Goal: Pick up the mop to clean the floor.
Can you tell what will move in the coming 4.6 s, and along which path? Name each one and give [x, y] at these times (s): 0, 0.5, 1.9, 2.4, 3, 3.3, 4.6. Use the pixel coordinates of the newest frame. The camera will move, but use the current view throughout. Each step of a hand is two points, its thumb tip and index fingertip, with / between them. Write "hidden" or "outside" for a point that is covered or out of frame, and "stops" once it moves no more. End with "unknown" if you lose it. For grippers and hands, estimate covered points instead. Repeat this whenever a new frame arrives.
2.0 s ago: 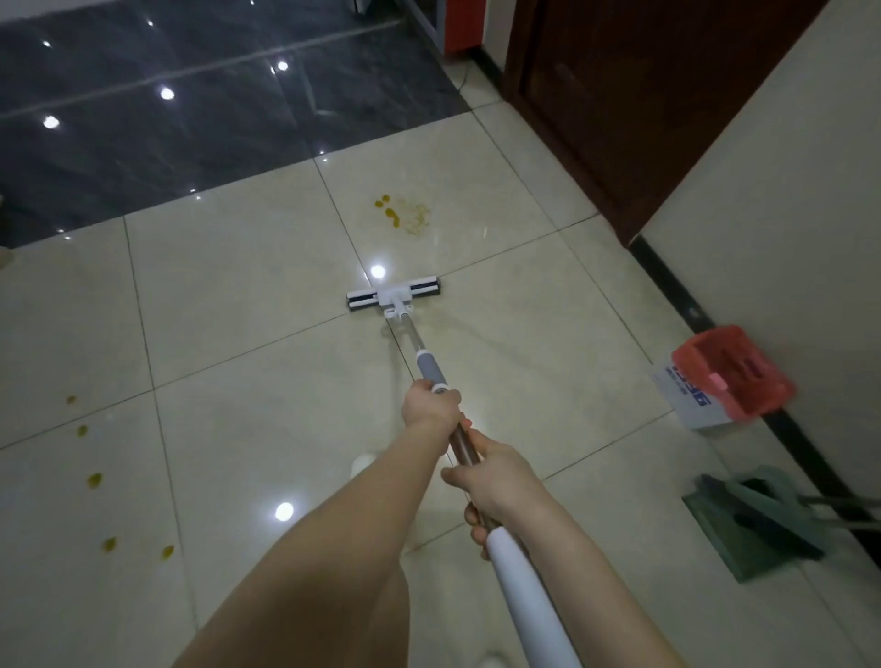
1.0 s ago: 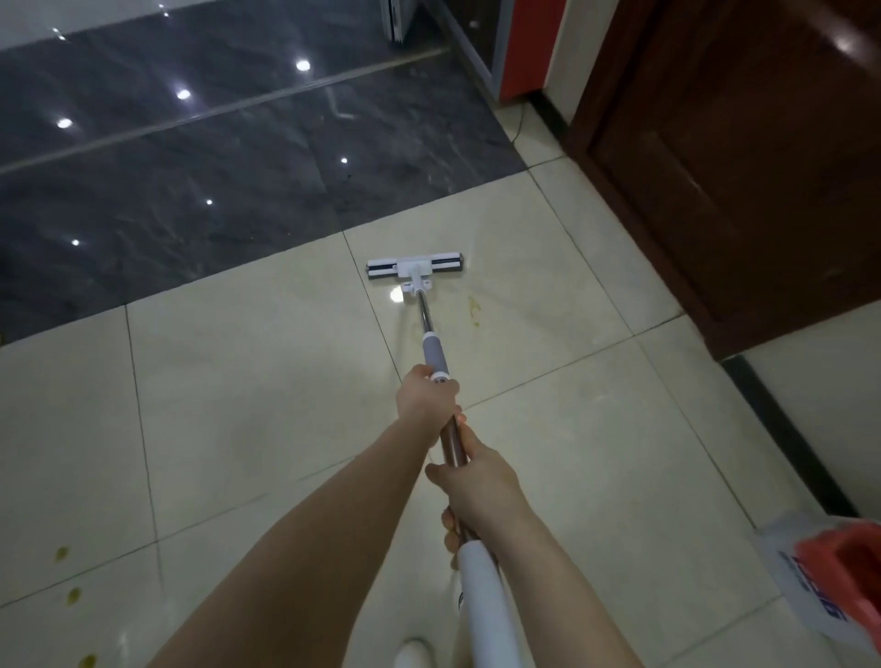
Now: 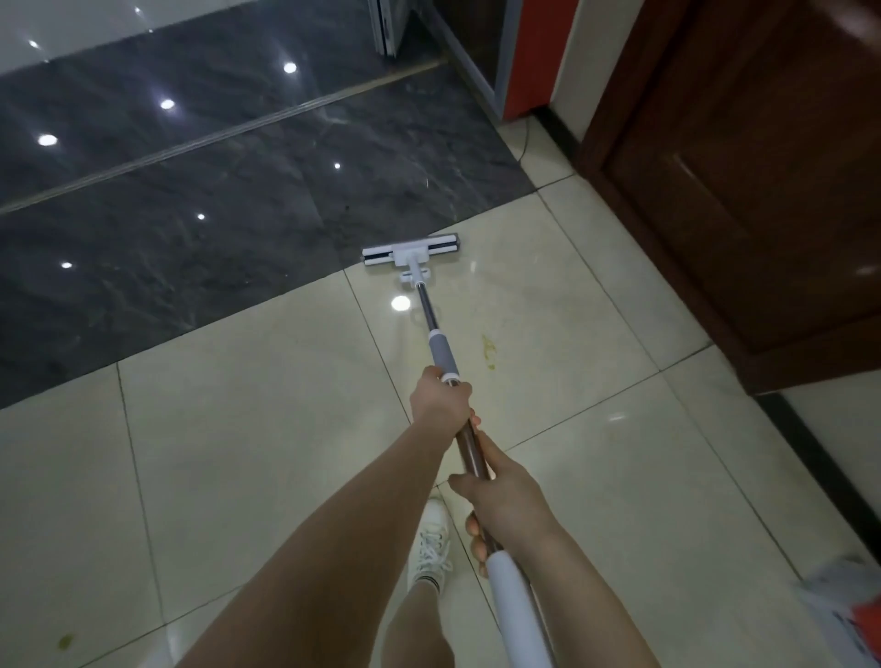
white and grey mop: [442, 354] [604, 658] [465, 281] [360, 213] hidden hidden hidden
left hand: [464, 386]/[451, 375] [614, 663]/[610, 664] [487, 314]/[475, 303] [377, 239]/[371, 233] unknown
right hand: [455, 472]/[462, 419] outside [494, 389]/[484, 325] [369, 298]/[373, 250] unknown

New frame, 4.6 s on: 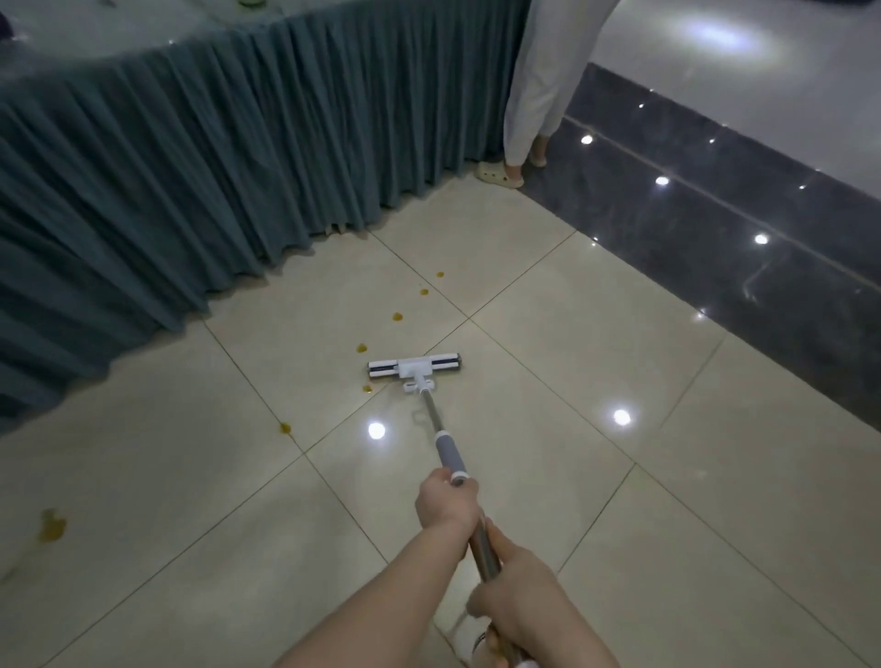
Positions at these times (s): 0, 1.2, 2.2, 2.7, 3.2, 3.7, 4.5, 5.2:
white and grey mop: hidden [443, 219] [689, 288] [683, 241] [675, 170] [673, 131] [625, 99] [565, 114]

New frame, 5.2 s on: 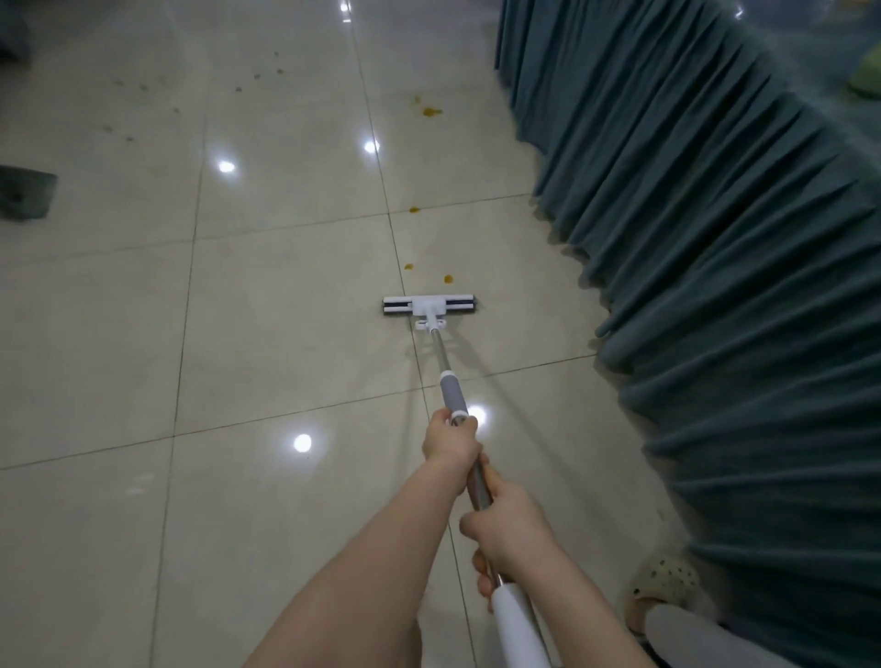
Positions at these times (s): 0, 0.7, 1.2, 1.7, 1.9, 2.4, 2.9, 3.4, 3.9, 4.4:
white and grey mop: [453, 395] [419, 128] [413, 14] outside outside outside [474, 7] outside outside outside
left hand: [469, 424]/[464, 418] [433, 162]/[428, 156] [422, 46]/[421, 41] outside outside outside [486, 37]/[483, 40] outside outside outside
right hand: [481, 527]/[477, 442] [428, 161]/[431, 137] [418, 24]/[417, 20] outside outside outside [494, 9]/[491, 7] outside outside outside

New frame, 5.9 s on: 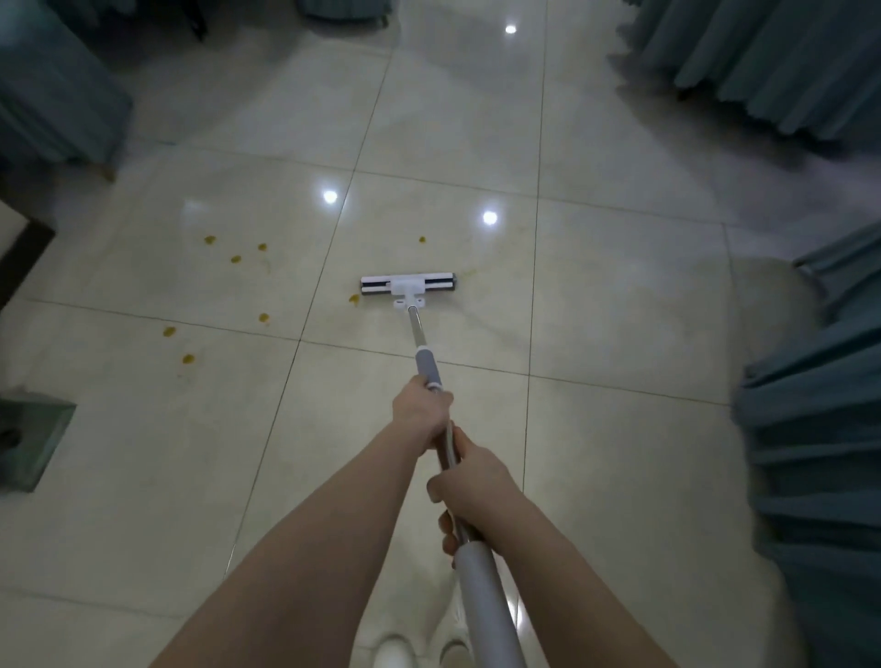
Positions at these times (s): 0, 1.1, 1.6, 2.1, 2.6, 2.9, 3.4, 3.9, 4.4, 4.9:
white and grey mop: [428, 368] [410, 167] [491, 360] [534, 348] [508, 186] [488, 182] [448, 366] [414, 447] [341, 233] [279, 136]
left hand: [447, 391]/[436, 381] [421, 199]/[417, 199] [500, 397]/[494, 394] [543, 386]/[538, 381] [514, 215]/[511, 214] [493, 208]/[490, 206] [468, 396]/[462, 393] [443, 473]/[435, 463] [367, 260]/[363, 260] [302, 162]/[299, 164]
right hand: [448, 493]/[431, 431] [410, 226]/[414, 202] [512, 489]/[506, 432] [544, 454]/[552, 411] [503, 240]/[507, 221] [477, 243]/[484, 224] [489, 492]/[479, 442] [475, 603]/[450, 522] [366, 298]/[364, 261] [292, 186]/[287, 166]

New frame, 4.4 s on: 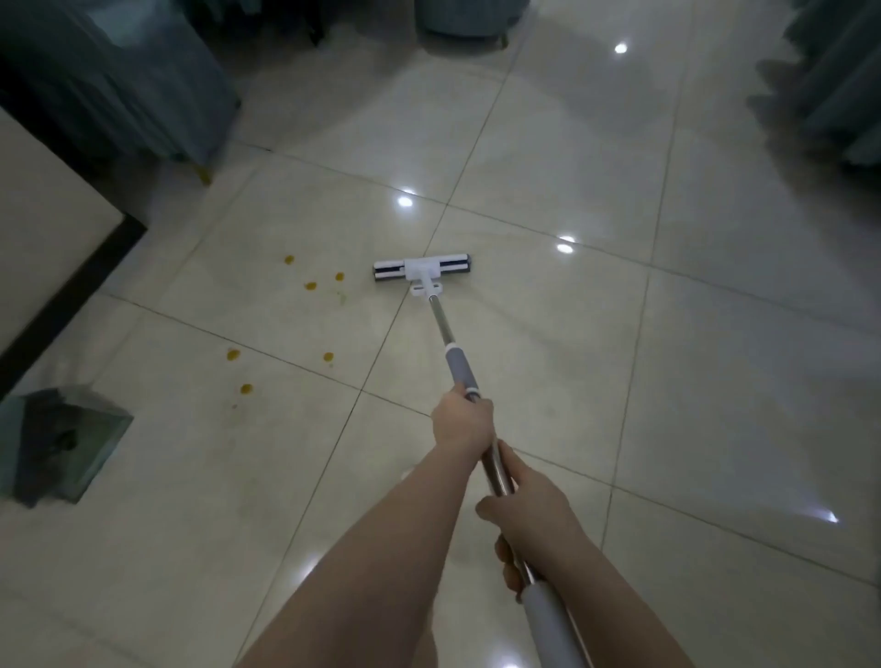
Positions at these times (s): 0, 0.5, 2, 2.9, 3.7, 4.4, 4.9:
white and grey mop: [461, 368] [396, 207] outside hidden hidden outside outside
left hand: [484, 400]/[475, 389] [415, 236]/[409, 234] outside unknown
right hand: [493, 502]/[491, 428] [405, 283]/[400, 249] outside unknown

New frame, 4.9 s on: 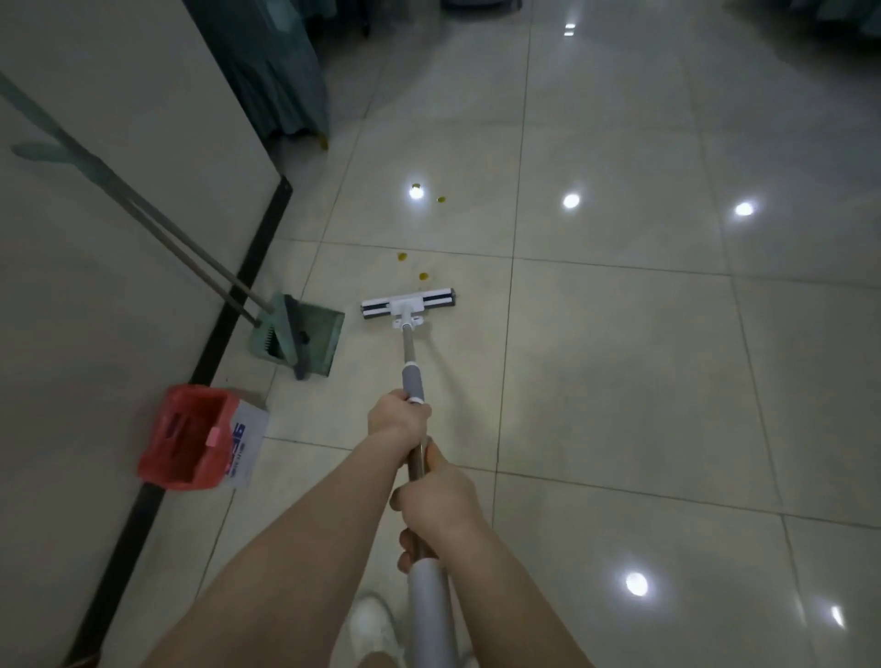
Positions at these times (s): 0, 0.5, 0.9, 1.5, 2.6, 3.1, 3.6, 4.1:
white and grey mop: [413, 381] [382, 181] [392, 118] [404, 218] [399, 107] [433, 212] [464, 406] [391, 634]
left hand: [421, 403]/[418, 404] [390, 204]/[390, 210] [400, 138]/[398, 143] [414, 248]/[414, 256] [406, 123]/[407, 127] [446, 236]/[446, 244] [480, 435]/[480, 439] [418, 661]/[420, 653]
right hand: [417, 499]/[413, 435] [376, 227]/[380, 205] [383, 151]/[395, 141] [385, 273]/[400, 258] [393, 149]/[400, 142] [447, 268]/[446, 258] [491, 540]/[490, 490] outside

